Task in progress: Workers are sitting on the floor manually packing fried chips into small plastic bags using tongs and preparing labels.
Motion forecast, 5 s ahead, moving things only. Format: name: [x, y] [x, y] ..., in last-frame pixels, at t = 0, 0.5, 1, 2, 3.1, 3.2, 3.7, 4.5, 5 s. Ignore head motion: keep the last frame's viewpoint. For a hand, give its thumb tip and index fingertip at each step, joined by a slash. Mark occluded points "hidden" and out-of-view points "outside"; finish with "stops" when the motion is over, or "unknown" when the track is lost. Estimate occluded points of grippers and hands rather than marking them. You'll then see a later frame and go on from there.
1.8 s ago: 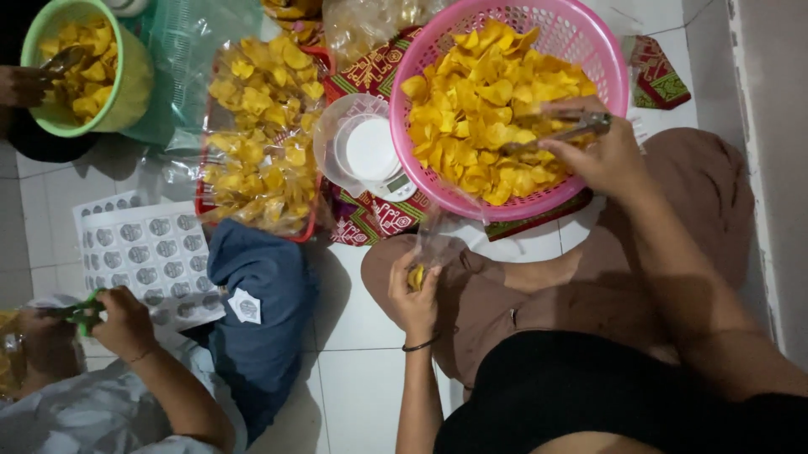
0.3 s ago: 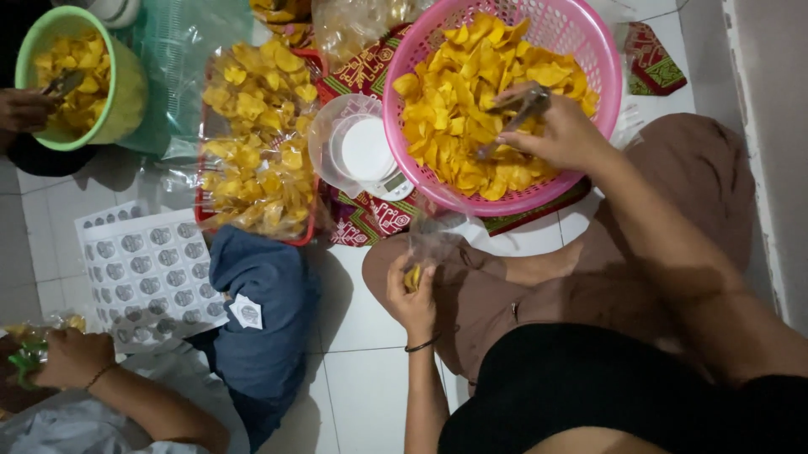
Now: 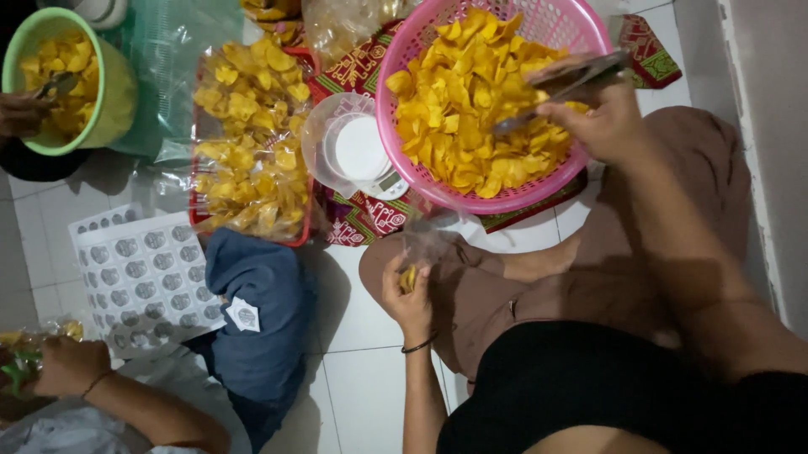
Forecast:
metal tongs: [566, 88] [626, 45] [615, 42] [599, 96] [542, 150] [545, 150] [609, 119] [562, 124] [561, 121]
small yellow chip: hidden hidden hidden hidden [465, 222] [461, 221] [413, 255] hidden hidden
left hand: [428, 267]/[408, 255] [428, 268]/[407, 256] [430, 267]/[411, 258] [431, 256]/[401, 243] [451, 259]/[418, 237] [451, 259]/[417, 236] [427, 270]/[401, 247] [429, 272]/[402, 250] [433, 274]/[404, 250]
right hand: [540, 105]/[542, 71] [591, 75]/[623, 17] [595, 57]/[606, 28] [591, 100]/[590, 88] [521, 169]/[521, 149] [526, 171]/[525, 147] [622, 115]/[623, 80] [547, 147]/[561, 92] [546, 147]/[559, 94]

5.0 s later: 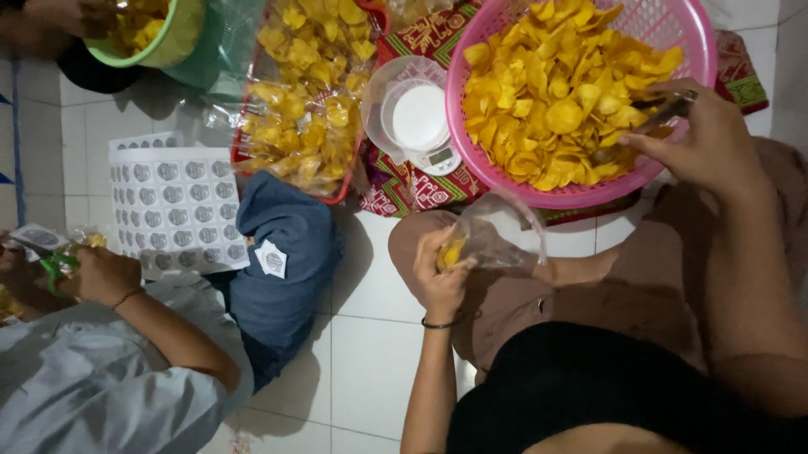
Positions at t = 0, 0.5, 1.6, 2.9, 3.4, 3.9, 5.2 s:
metal tongs: [650, 121] [650, 115] [727, 80] [722, 99] [653, 180] [640, 206] [679, 101]
small clear plastic bag: [490, 237] [499, 239] [476, 246] [468, 227] [479, 224] [490, 230] [408, 236]
round yellow chip: [563, 117] [563, 117] [563, 117] [563, 117] [563, 173] [554, 187] [423, 250]
left hand: [482, 257]/[455, 228] [489, 259]/[464, 226] [473, 261]/[452, 239] [479, 239]/[452, 224] [487, 242]/[459, 221] [498, 247]/[468, 220] [428, 265]/[432, 226]
right hand: [627, 146]/[655, 91] [623, 142]/[643, 102] [673, 105]/[728, 51] [671, 129]/[716, 70] [641, 206]/[610, 158] [674, 283]/[597, 190] [639, 141]/[655, 66]

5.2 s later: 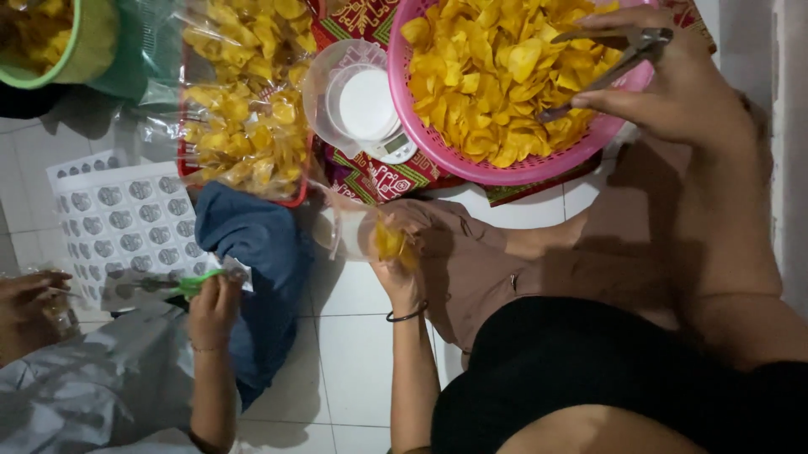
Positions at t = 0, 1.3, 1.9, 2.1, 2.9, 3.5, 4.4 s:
metal tongs: [616, 63] [649, 33] [669, 35] [687, 42] [722, 100] [701, 148] [692, 200]
small clear plastic bag: [366, 232] [371, 220] [431, 194] [449, 193] [484, 200] [507, 200] [519, 214]
round yellow chip: [389, 241] [394, 232] [428, 206] [441, 205] [475, 202] [491, 210] [496, 217]
curved yellow chip: hidden hidden hidden hidden [553, 164] [562, 189] [554, 192]
left hand: [389, 260]/[392, 218] [397, 252]/[389, 213] [435, 230]/[415, 210] [444, 230]/[421, 208] [477, 231]/[447, 197] [493, 240]/[466, 195] [495, 248]/[473, 201]
right hand: [583, 108]/[589, 28] [617, 61]/[642, 15] [641, 44]/[659, 20] [690, 41]/[697, 15] [676, 141]/[692, 100] [674, 190]/[676, 139] [662, 180]/[625, 171]

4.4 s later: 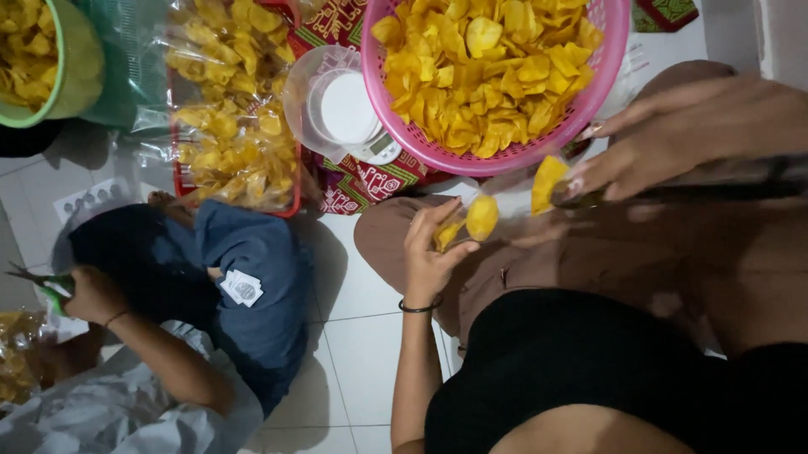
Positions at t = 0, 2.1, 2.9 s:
metal tongs: [688, 183] hidden [553, 78]
small clear plastic bag: [505, 212] [352, 207] [357, 209]
round yellow chip: [482, 217] [426, 233] [418, 238]
curved yellow chip: [547, 184] [406, 221] [400, 226]
left hand: [483, 247]/[459, 201] [411, 243]/[405, 192] [428, 250]/[396, 197]

